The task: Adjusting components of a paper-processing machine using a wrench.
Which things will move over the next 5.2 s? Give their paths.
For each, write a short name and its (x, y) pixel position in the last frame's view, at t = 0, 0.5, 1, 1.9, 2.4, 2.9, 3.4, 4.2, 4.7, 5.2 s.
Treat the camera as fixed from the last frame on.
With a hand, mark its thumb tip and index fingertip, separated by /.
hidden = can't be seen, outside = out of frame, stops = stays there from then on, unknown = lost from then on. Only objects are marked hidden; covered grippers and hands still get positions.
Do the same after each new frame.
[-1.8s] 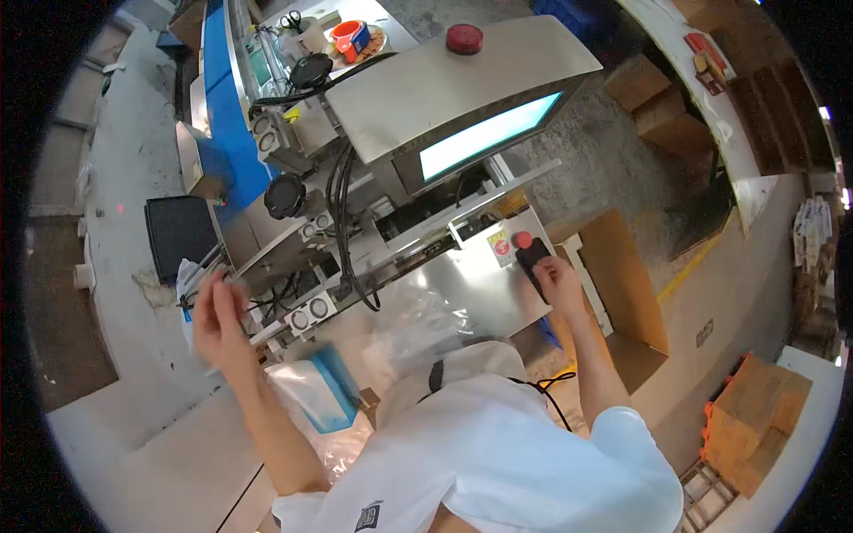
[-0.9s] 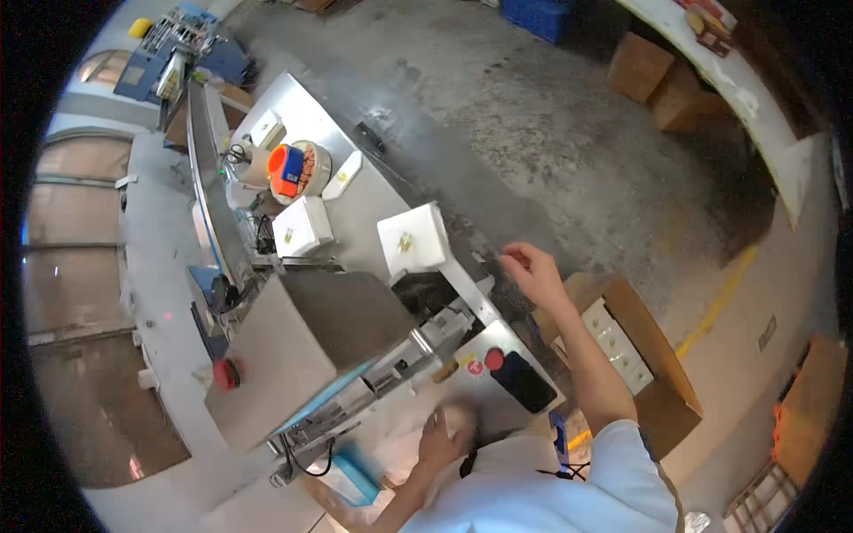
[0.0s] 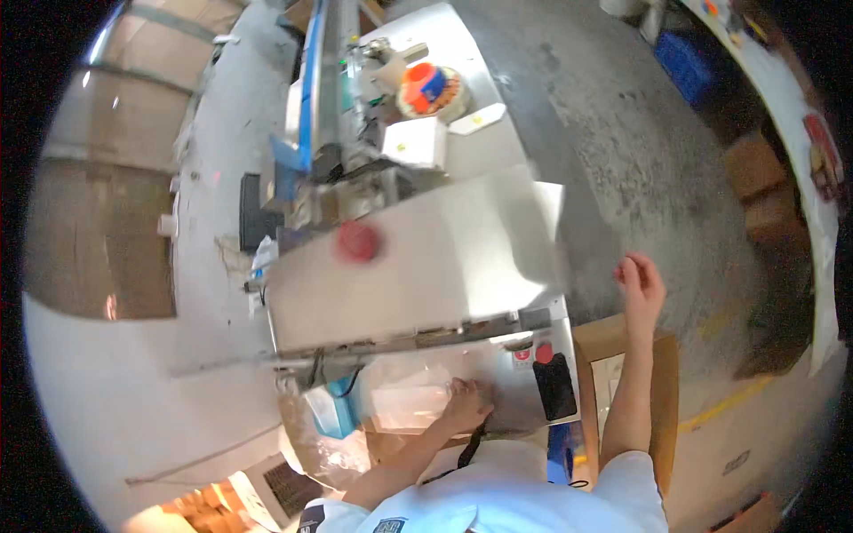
left hand: (496, 408)/(484, 384) (409, 489)/(409, 473) outside outside (591, 532)/(589, 528) (721, 496)/(724, 487) (802, 410)/(801, 402) (776, 94)/(774, 109) outside outside
right hand: (635, 266)/(633, 257) (390, 470)/(388, 459) outside/(363, 530) outside outside outside (802, 353)/(800, 351) (761, 159)/(762, 163) (639, 20)/(639, 24) outside

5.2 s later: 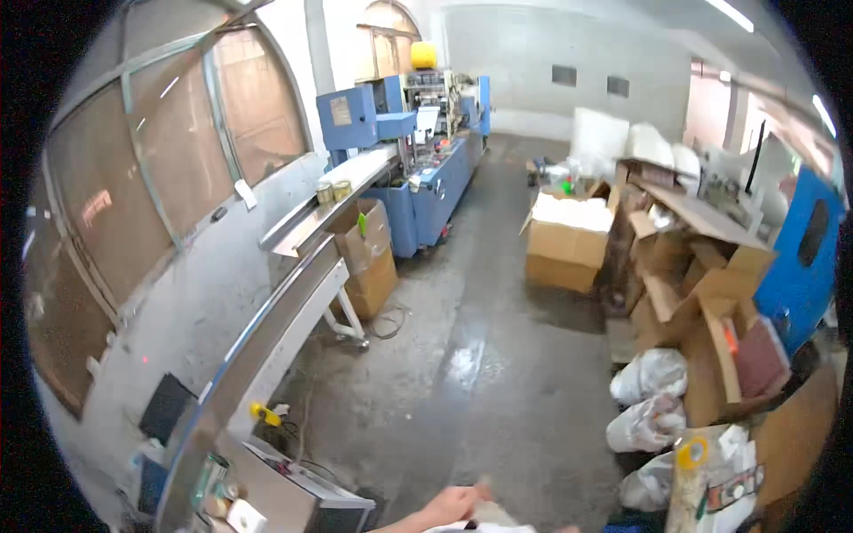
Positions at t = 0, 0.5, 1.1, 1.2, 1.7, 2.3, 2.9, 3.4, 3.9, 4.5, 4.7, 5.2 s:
thin silver hex key: hidden hidden hidden hidden hidden hidden hidden hidden (408, 162) (409, 164) (409, 165) (425, 149)
left hand: (479, 498)/(485, 502) (502, 323)/(503, 327) (502, 212)/(504, 223) (500, 203)/(500, 211) (481, 176)/(481, 181) (457, 164)/(456, 169) (451, 164)/(449, 170) (450, 168)/(448, 174) (450, 165)/(447, 169) (452, 163)/(449, 168) (451, 164)/(449, 169) (427, 158)/(429, 162)
right hand: (546, 527)/(547, 529) (520, 360)/(522, 362) (541, 297)/(542, 300) (531, 271)/(532, 274) (491, 218)/(490, 219) (434, 171)/(434, 172) (421, 175)/(419, 176) (422, 173)/(421, 175) (420, 173)/(419, 174) (414, 170)/(415, 172) (414, 168)/(416, 171) (435, 155)/(436, 156)

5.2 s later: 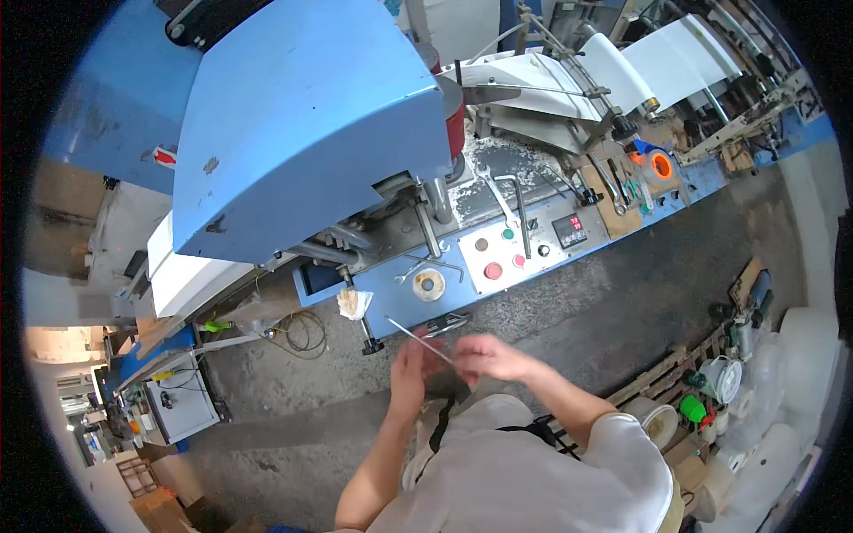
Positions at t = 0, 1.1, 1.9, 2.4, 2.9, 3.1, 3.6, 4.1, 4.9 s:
silver open-end wrench: (500, 199) hidden (264, 489) outside (205, 532) (196, 527) outside (170, 508) (151, 492)
thin silver hex key: (420, 341) (356, 429) (270, 529) outside outside outside outside outside (164, 517)
left hand: (421, 344)/(436, 341) (375, 424)/(383, 422) (271, 520)/(266, 513) outside outside outside outside outside (166, 514)/(167, 514)
right hand: (463, 359)/(460, 363) (497, 249)/(499, 248) (271, 486)/(276, 488) (228, 532)/(232, 531) (210, 532)/(212, 531) (202, 528)/(203, 527) outside (173, 510)/(174, 509) (154, 492)/(156, 493)

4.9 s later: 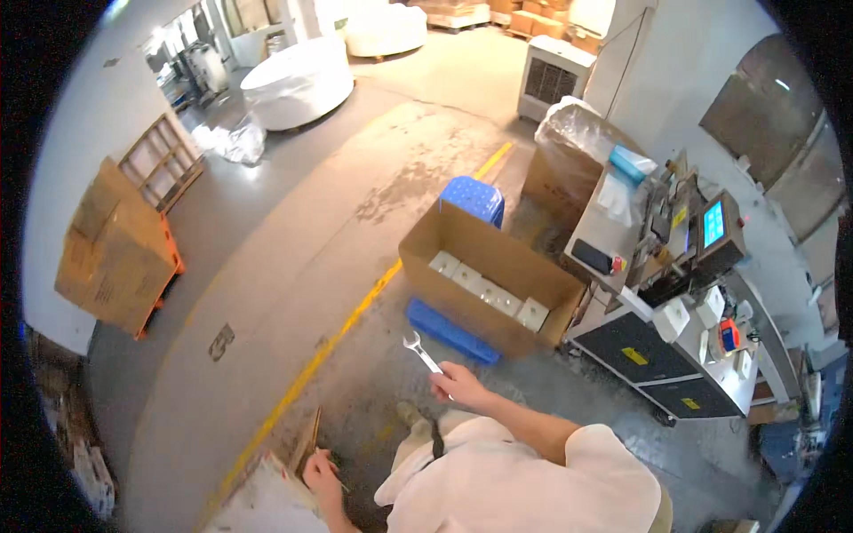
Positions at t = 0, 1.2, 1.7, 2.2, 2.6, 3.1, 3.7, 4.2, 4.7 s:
silver open-end wrench: (425, 357) (439, 156) (464, 144) (519, 98) (563, 120) (608, 158) (625, 175) (635, 178) (635, 146)
thin silver hex key: (337, 478) hidden hidden (516, 88) (562, 117) hidden hidden hidden (639, 145)
thick whitish stack of plastic bags: hidden (638, 153) (638, 153) (638, 153) (638, 153) (636, 167) (630, 169) (634, 136) (584, 98)
left hand: (323, 451)/(335, 455) (398, 123)/(397, 130) (456, 88)/(454, 94) (529, 85)/(524, 91) (579, 110)/(573, 115) (644, 165)/(649, 169) (636, 165)/(641, 168) (637, 125)/(635, 127) (583, 89)/(582, 90)
right hand: (436, 375)/(440, 384) (430, 158)/(426, 162) (451, 142)/(449, 145) (509, 92)/(513, 98) (551, 111)/(552, 116) (599, 148)/(596, 148) (620, 166)/(617, 169) (629, 172)/(626, 173) (628, 143)/(626, 143)

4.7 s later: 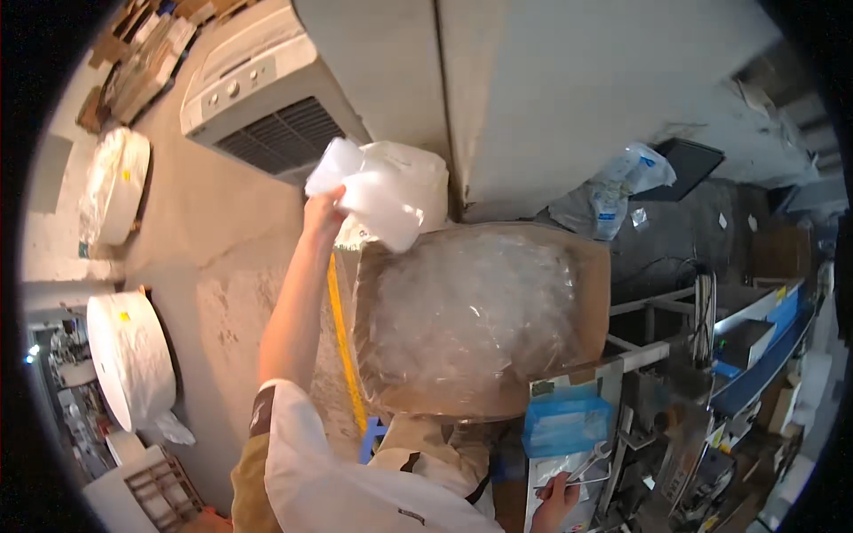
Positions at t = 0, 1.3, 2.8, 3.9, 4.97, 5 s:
silver open-end wrench: (585, 466) hidden (561, 508) (567, 496) hidden hidden
thin silver hex key: (592, 480) hidden hidden (605, 454) (599, 504) (600, 503)
thin pile of clear plastic bags: (569, 480) (569, 480) (573, 476) (623, 441) stops
left hand: (346, 187)/(345, 178) (568, 504)/(564, 495) (568, 467)/(578, 452) (598, 463)/(596, 457) (613, 500)/(607, 499) (613, 498)/(607, 497)
right hand: (568, 473)/(562, 481) (544, 500)/(549, 492) (549, 511)/(548, 511) (553, 512)/(563, 508) (587, 516)/(584, 514) (589, 514)/(585, 511)

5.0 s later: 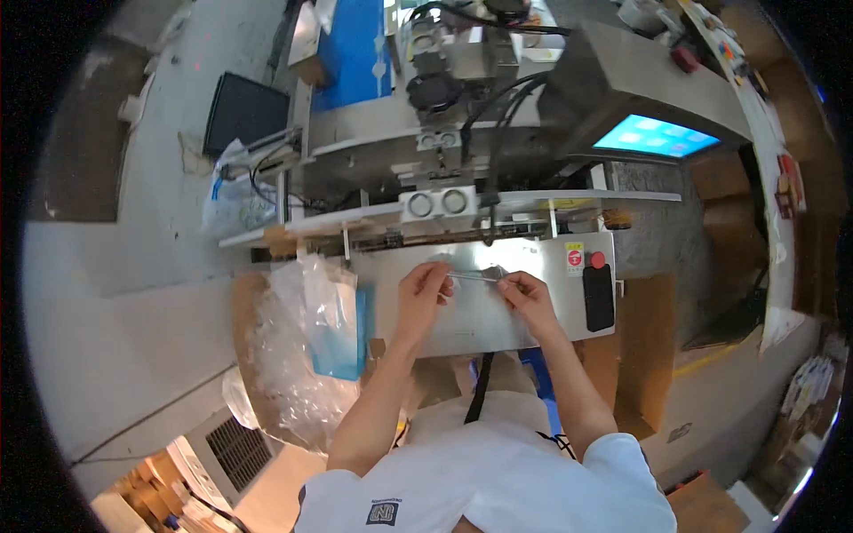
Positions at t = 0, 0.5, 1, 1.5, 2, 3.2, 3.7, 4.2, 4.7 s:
thin silver hex key: (473, 277) (457, 244) (469, 215) (483, 203) (485, 201) (488, 200) (496, 198) (486, 199) (486, 207)
left hand: (446, 271)/(453, 274) (424, 240)/(431, 242) (437, 210)/(446, 210) (457, 213)/(461, 197) (451, 192)/(461, 196) (457, 189)/(466, 195) (452, 188)/(465, 192) (449, 191)/(459, 196) (456, 193)/(461, 196)
right hand: (504, 285)/(503, 288) (484, 248)/(485, 251) (507, 221)/(504, 222) (524, 202)/(515, 208) (531, 197)/(523, 200) (522, 194)/(515, 212) (563, 197)/(537, 195) (556, 184)/(528, 198) (533, 202)/(520, 208)

